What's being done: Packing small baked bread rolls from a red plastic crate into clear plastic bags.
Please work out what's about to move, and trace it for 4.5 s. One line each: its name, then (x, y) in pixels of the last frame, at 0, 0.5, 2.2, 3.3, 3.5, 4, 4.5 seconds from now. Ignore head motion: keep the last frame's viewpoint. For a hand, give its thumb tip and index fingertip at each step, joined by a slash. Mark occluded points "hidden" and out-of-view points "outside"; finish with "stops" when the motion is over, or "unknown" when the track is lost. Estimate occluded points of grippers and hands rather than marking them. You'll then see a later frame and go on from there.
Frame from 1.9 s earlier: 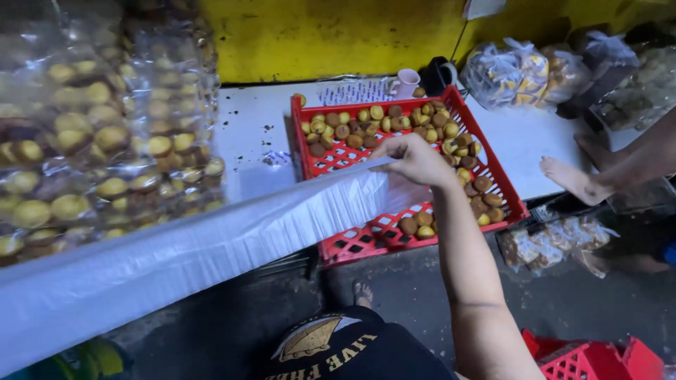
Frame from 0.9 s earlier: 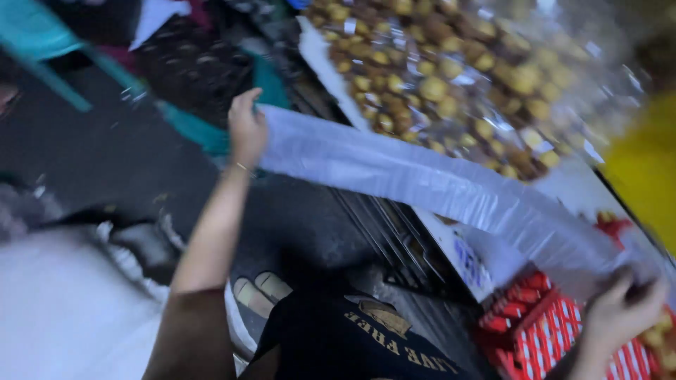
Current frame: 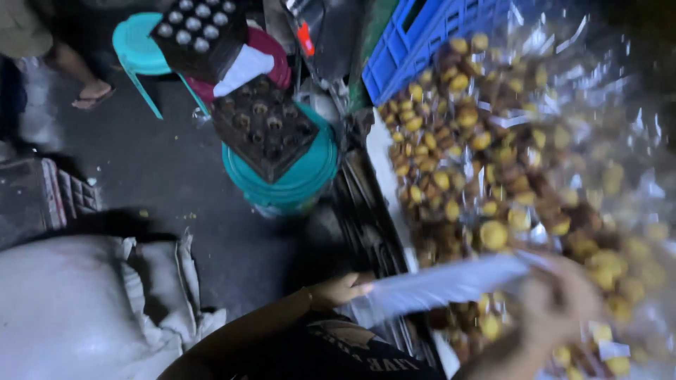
long translucent plastic bag: (438, 287) (232, 117) outside hidden hidden hidden hidden
left hand: (372, 287)/(371, 293) (197, 126)/(206, 124) outside outside outside outside outside
right hand: (548, 273)/(544, 259) (453, 117)/(456, 103) (367, 215)/(371, 212) outside outside outside outside

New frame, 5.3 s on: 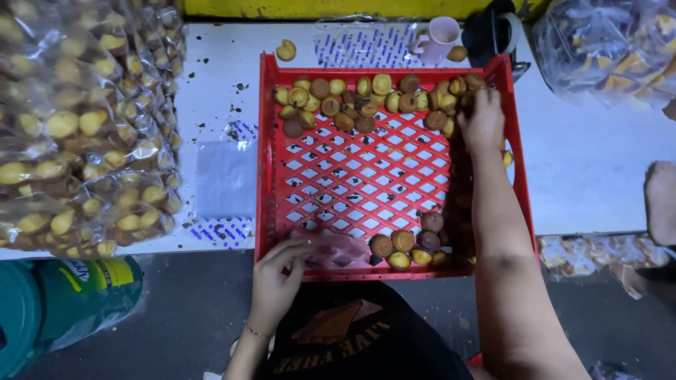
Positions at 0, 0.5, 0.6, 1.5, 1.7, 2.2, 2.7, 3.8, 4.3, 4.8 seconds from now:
small clear plastic bag: (336, 251) (325, 255) (322, 254) (341, 218) (343, 210) (351, 181) (352, 179) outside hidden hidden
handful of small bread rolls: (473, 93) (438, 84) (442, 78) (352, 191) (352, 190) (349, 186) (343, 187) outside hidden hidden
left hand: (298, 257)/(313, 248) (288, 255)/(300, 251) (287, 253)/(299, 248) (344, 190)/(359, 169) (375, 211)/(383, 196) (342, 202)/(354, 171) (340, 199)/(350, 160) outside (176, 11)/(181, 37) (232, 187)/(233, 189)
right hand: (465, 109)/(479, 95) (432, 99)/(427, 82) (437, 89)/(447, 66) (351, 207)/(348, 181) (362, 210)/(357, 197) (432, 121)/(433, 110) (409, 144)/(406, 137) (362, 171)/(355, 189) (356, 175)/(350, 173) (256, 206)/(237, 185)

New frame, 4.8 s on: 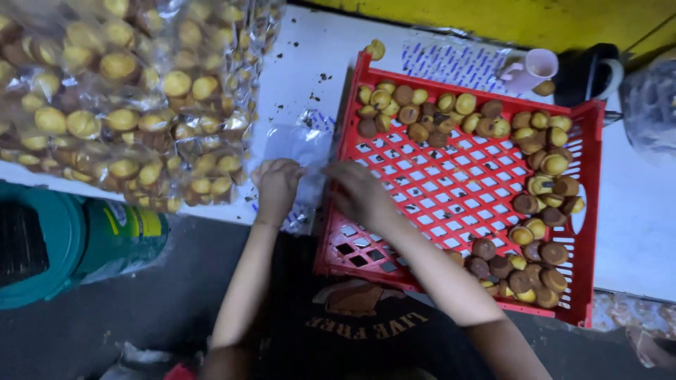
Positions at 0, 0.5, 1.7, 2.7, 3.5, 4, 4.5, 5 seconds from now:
small clear plastic bag: (307, 179) (364, 205) (324, 207) (392, 234) (402, 200) (431, 195) (408, 208) (421, 213)
handful of small bread rolls: hidden hidden (440, 86) (508, 164) (403, 198) (405, 203) (408, 209) (411, 215)
small yellow bread roll: hidden hidden hidden (456, 153) (456, 153) (456, 153) (456, 153) (446, 166)
small yellow bread roll: hidden hidden hidden (476, 167) (476, 167) (476, 167) (476, 167) (461, 174)
left hand: (305, 169)/(303, 171) (327, 221)/(340, 221) (288, 190)/(313, 184) (409, 210)/(415, 200) (404, 181)/(404, 171) (434, 204)/(431, 183) (400, 199)/(397, 194) (406, 207)/(419, 192)
right hand: (332, 193)/(323, 170) (364, 156)/(361, 154) (434, 90)/(462, 80) (499, 177)/(528, 154) (406, 206)/(400, 195) (401, 217)/(397, 205) (419, 226)/(412, 225) (454, 182)/(467, 166)

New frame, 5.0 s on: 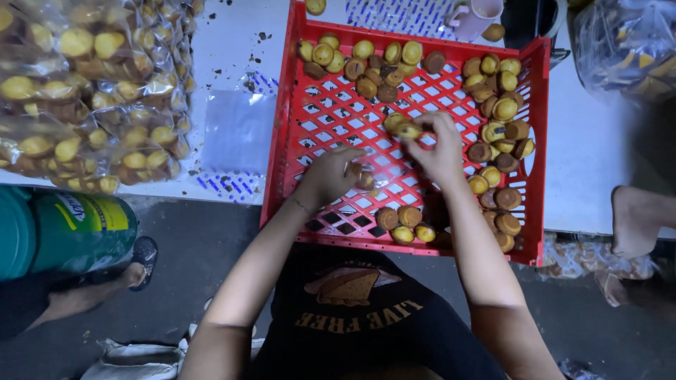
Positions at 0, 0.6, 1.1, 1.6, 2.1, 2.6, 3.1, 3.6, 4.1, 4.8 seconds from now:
small clear plastic bag: (372, 174) (357, 156) (296, 121) hidden hidden hidden hidden hidden hidden hidden
small clear plastic bag: hidden hidden hidden hidden hidden (251, 149) (317, 193) (324, 219) (261, 163) (256, 108)
handful of small bread rolls: (361, 177) (345, 160) hidden hidden hidden hidden hidden hidden hidden hidden
small yellow bread roll: (396, 123) (358, 163) hidden hidden hidden hidden hidden hidden hidden hidden
small yellow bread roll: (411, 131) (391, 119) hidden hidden hidden hidden hidden hidden hidden hidden
handful of small bread rolls: hidden hidden hidden hidden hidden hidden hidden hidden (319, 56) (340, 55)
left hand: (355, 169)/(368, 153) (338, 163)/(358, 131) (303, 120)/(307, 95) outside (253, 146)/(250, 138) (246, 132)/(246, 138) (291, 168)/(300, 161) (325, 176)/(325, 174) (238, 148)/(238, 147) (250, 100)/(258, 96)
right hand: (405, 140)/(416, 121) (384, 134)/(400, 104) (318, 123)/(328, 125) (380, 154)/(375, 170) (373, 156)/(362, 117) (260, 141)/(245, 115) (326, 171)/(334, 179) (333, 196)/(328, 205) (325, 87)/(314, 48) (330, 76)/(332, 46)

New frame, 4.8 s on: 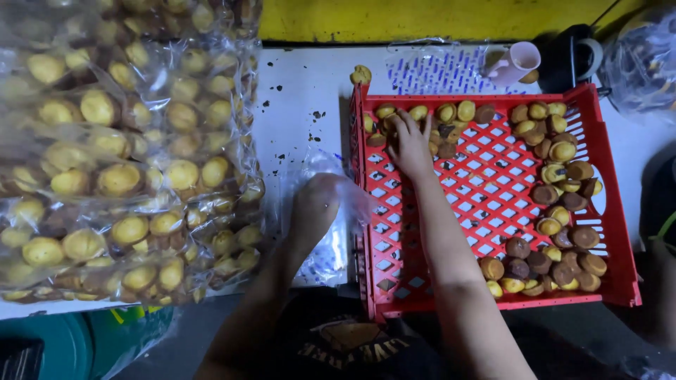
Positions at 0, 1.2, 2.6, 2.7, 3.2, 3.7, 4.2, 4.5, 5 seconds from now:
small clear plastic bag: (346, 198) (446, 227) (436, 203) (434, 200) (435, 199) (436, 197) (421, 210) (426, 222) (410, 221)
handful of small bread rolls: (399, 125) (513, 111) (431, 210) (429, 205) (429, 203) (429, 201) (401, 207) (397, 211) (387, 221)
small yellow bread roll: hidden hidden hidden hidden hidden (481, 167) (433, 219) (432, 225) (413, 232)
left hand: (338, 191)/(347, 186) (424, 208)/(426, 196) (421, 218)/(433, 185) (422, 215)/(434, 181) (425, 214)/(443, 185) (418, 200)/(444, 166) (409, 174)/(426, 185) (420, 211)/(423, 192) (399, 208)/(394, 208)
right hand: (390, 144)/(392, 118) (487, 116)/(531, 90) (449, 147)/(448, 128) (451, 145)/(457, 131) (426, 222)/(414, 212) (495, 170)/(503, 163) (449, 194)/(447, 169) (446, 197)/(444, 199) (450, 216)/(448, 168)

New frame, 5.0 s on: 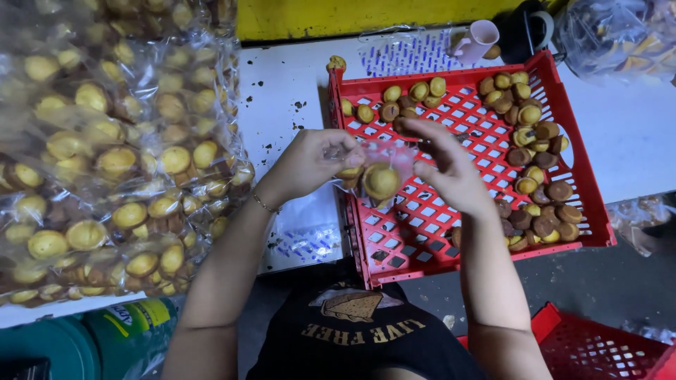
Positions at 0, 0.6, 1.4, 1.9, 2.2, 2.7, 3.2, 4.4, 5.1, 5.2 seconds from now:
small clear plastic bag: (378, 172) (351, 170) hidden hidden hidden hidden hidden hidden hidden hidden
small clear plastic bag: hidden hidden hidden hidden (355, 211) (435, 245) (411, 239) (404, 236) (442, 213) (435, 219)
handful of small bread rolls: (357, 174) (331, 175) hidden hidden hidden hidden hidden hidden hidden hidden
small yellow bread roll: (381, 182) (351, 174) hidden hidden hidden hidden hidden hidden hidden hidden
handful of small bread rolls: hidden hidden hidden hidden hidden (448, 91) (448, 91) (435, 84) (440, 169) (420, 194)
left hand: (366, 161)/(362, 162) (337, 161)/(336, 163) unknown
right hand: (413, 164)/(408, 123) (520, 141)/(527, 156) (447, 200)/(454, 210) (431, 208)/(414, 197) (367, 220)/(360, 198) (425, 227)/(423, 228) (448, 137)/(435, 128) (427, 101)/(437, 72) (441, 187)/(441, 149) (418, 210)/(410, 190)

